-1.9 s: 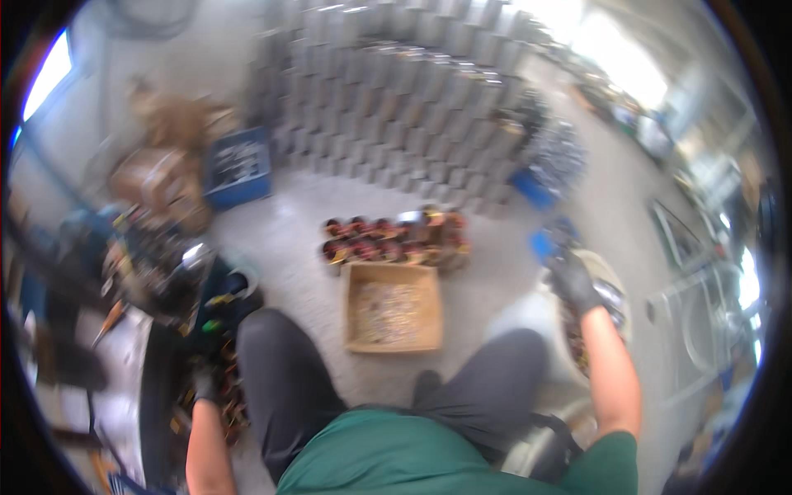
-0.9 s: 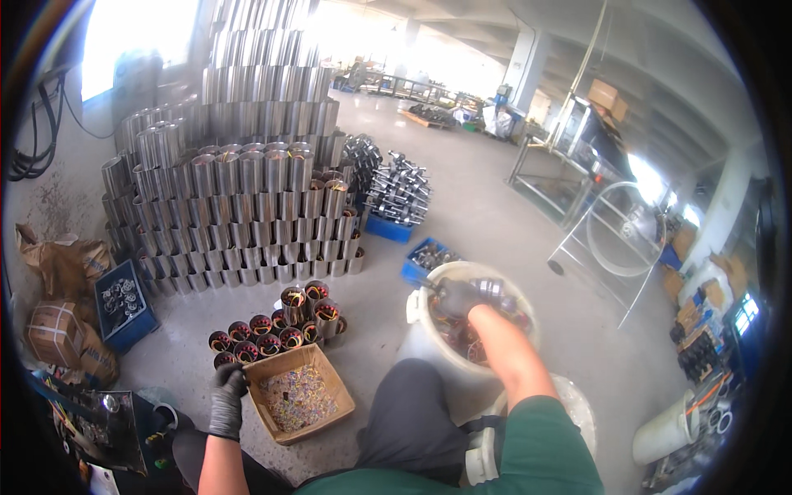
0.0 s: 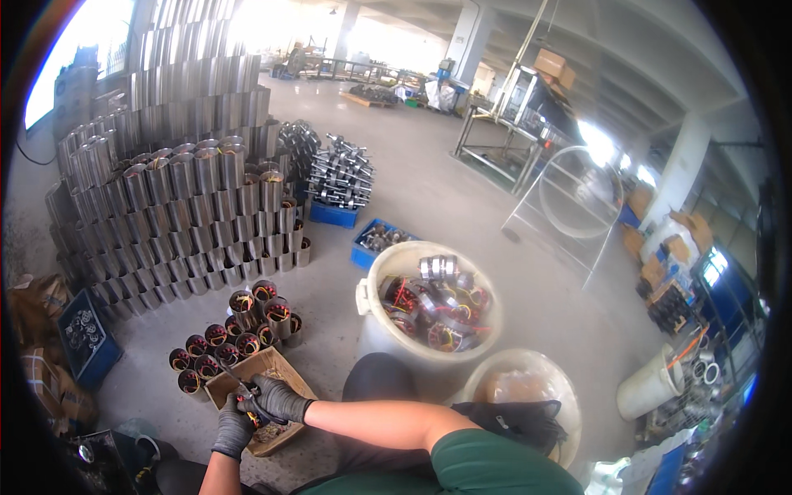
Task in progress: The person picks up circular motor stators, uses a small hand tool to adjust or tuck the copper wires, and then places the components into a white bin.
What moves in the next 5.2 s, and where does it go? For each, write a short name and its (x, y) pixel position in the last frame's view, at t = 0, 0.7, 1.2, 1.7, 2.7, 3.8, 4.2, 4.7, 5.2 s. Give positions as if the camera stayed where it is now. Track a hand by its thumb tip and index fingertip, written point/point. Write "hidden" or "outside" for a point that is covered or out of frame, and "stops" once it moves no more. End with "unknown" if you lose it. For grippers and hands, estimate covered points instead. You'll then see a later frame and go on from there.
metal scissors: (243, 386) (268, 401) (256, 380) (268, 384) (247, 396) (248, 398) (256, 408) (251, 405) (243, 408)
round stator with colored wires: (254, 406) (268, 422) (256, 410) (254, 404) (221, 410) (239, 424) stops
left hand: (232, 390)/(246, 386) (276, 436)/(254, 408) (262, 410)/(260, 407) (249, 404)/(249, 401) (214, 395)/(218, 393) (232, 400)/(235, 401) (232, 398)/(238, 403) (231, 400)/(236, 401) (223, 403)/(226, 399)
right hand: (239, 403)/(249, 390) (253, 410)/(249, 405) (248, 397)/(250, 386) (248, 395)/(250, 383) (253, 407)/(247, 399) (254, 398)/(252, 405) (257, 406)/(253, 411) (259, 410)/(253, 415) (258, 424)/(254, 419)

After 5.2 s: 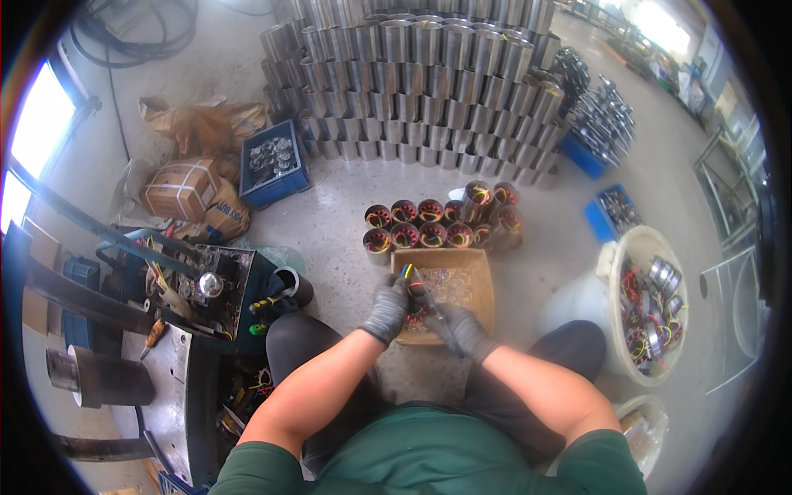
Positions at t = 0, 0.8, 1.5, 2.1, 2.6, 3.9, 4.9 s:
metal scissors: (426, 296) (486, 264) (586, 200) (658, 272) (651, 307) (462, 298) (443, 295)
round stator with colored wires: (411, 309) (336, 255) (272, 419) hidden hidden hidden hidden
round stator with colored wires: hidden hidden hidden hidden (643, 322) (446, 287) (427, 286)
left hand: (405, 280)/(410, 277) (317, 248)/(324, 245) (273, 401)/(270, 395) (270, 387)/(268, 384) (277, 249)/(276, 232) (432, 294)/(439, 275) (417, 295)/(426, 276)
right hand: (430, 318)/(428, 312) (472, 278)/(470, 273) (593, 216)/(583, 210) (650, 288)/(659, 274) (649, 328)/(658, 312) (447, 276)/(450, 266) (430, 278)/(426, 276)

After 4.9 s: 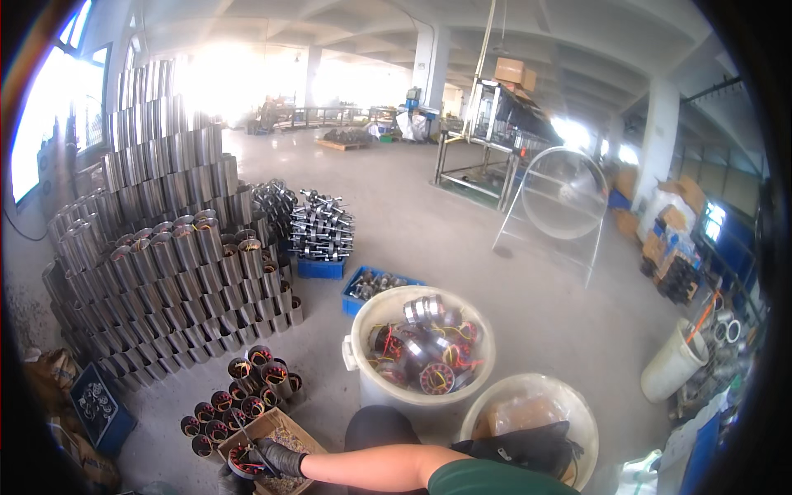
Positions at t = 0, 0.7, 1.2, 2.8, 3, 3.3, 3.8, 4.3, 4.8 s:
metal scissors: (262, 459) (244, 455) (244, 458) (266, 441) (256, 431) (259, 430) (263, 426) (269, 444) (268, 451)
round stator with colored wires: (246, 460) (240, 465) (238, 463) (268, 470) (267, 476) (263, 473) (260, 471) (249, 468) (245, 463)
left hand: (244, 470)/(240, 454) (240, 465)/(242, 459) (240, 463)/(234, 450) (260, 464)/(264, 464) (263, 464)/(268, 464) (265, 465)/(267, 462) (264, 464)/(264, 458) (242, 456)/(244, 454) (246, 454)/(244, 452)
right hand: (242, 453)/(240, 454) (242, 462)/(232, 449) (228, 460)/(222, 453) (253, 447)/(253, 443) (257, 445)/(256, 437) (261, 456)/(257, 439) (257, 443)/(261, 436) (270, 459)/(266, 449) (266, 465)/(267, 457)

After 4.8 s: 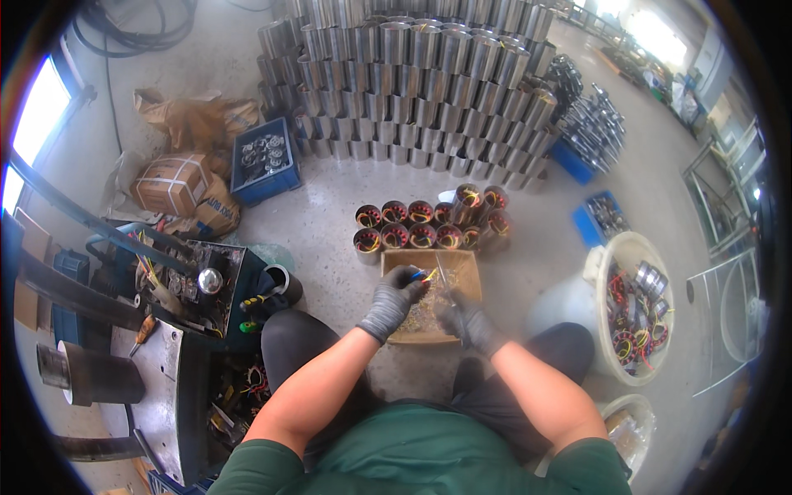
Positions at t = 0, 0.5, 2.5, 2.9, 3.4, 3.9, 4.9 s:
metal scissors: (448, 292) (446, 297) (413, 286) (407, 267) (428, 279) (452, 269) (502, 246)
round stator with colored wires: (412, 287) (409, 289) (398, 292) hidden hidden hidden (269, 373)
right hand: (437, 304)/(439, 295) (440, 301)/(440, 305) (437, 296)/(432, 292) (418, 268)/(413, 279) (428, 276)/(427, 276) (451, 291)/(450, 297) (506, 240)/(503, 243)

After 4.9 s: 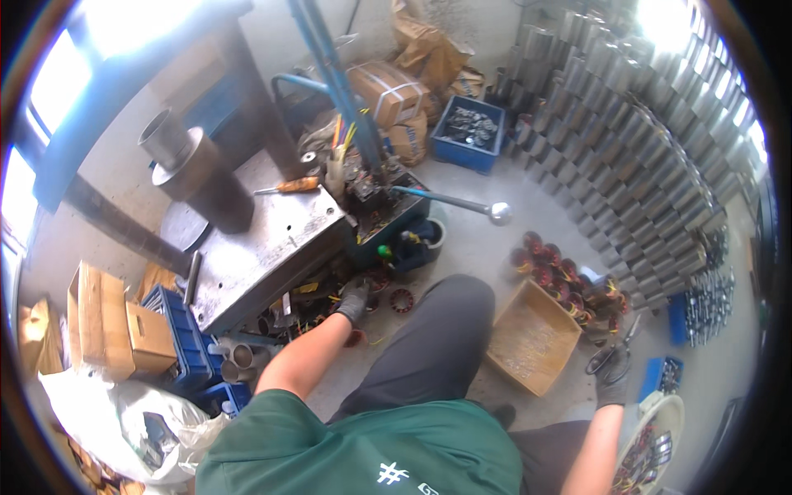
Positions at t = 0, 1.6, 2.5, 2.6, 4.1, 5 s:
metal scissors: (618, 346) (670, 470) (614, 343) (609, 341) (591, 348) (559, 346)
round stator with colored wires: hidden (655, 446) (579, 331) (579, 328) (573, 333) (539, 328)
left hand: (378, 283)/(379, 284) (534, 330)/(544, 323) (588, 321)/(590, 323) (586, 320)/(588, 315) (575, 320)/(574, 315) (552, 316)/(551, 318)
right hand: (624, 345)/(619, 345) (667, 463)/(664, 468) (595, 344)/(601, 333) (597, 339)/(594, 330) (589, 337)/(577, 330) (552, 344)/(553, 338)

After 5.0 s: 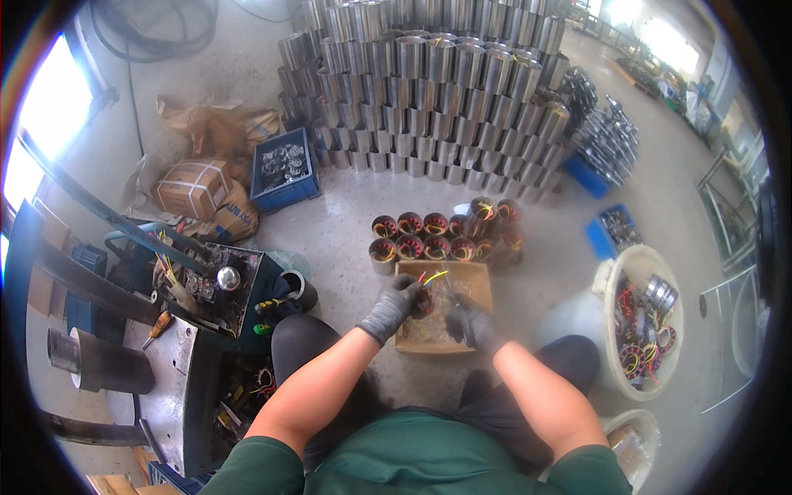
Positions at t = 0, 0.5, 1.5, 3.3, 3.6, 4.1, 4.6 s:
round stator with colored wires: (418, 302) (417, 298) (419, 302) (283, 357) (310, 420) (315, 410) hidden
left hand: (422, 284)/(424, 285) (422, 283)/(423, 284) (425, 291)/(425, 286) (272, 347)/(274, 344) (297, 408)/(298, 409) (307, 406)/(302, 399) (314, 395)/(309, 391)
right hand: (444, 305)/(444, 298) (452, 306)/(453, 305) (441, 317)/(442, 313) (683, 295)/(688, 287) (663, 281)/(668, 275) (647, 268)/(651, 266) (687, 288)/(693, 277)

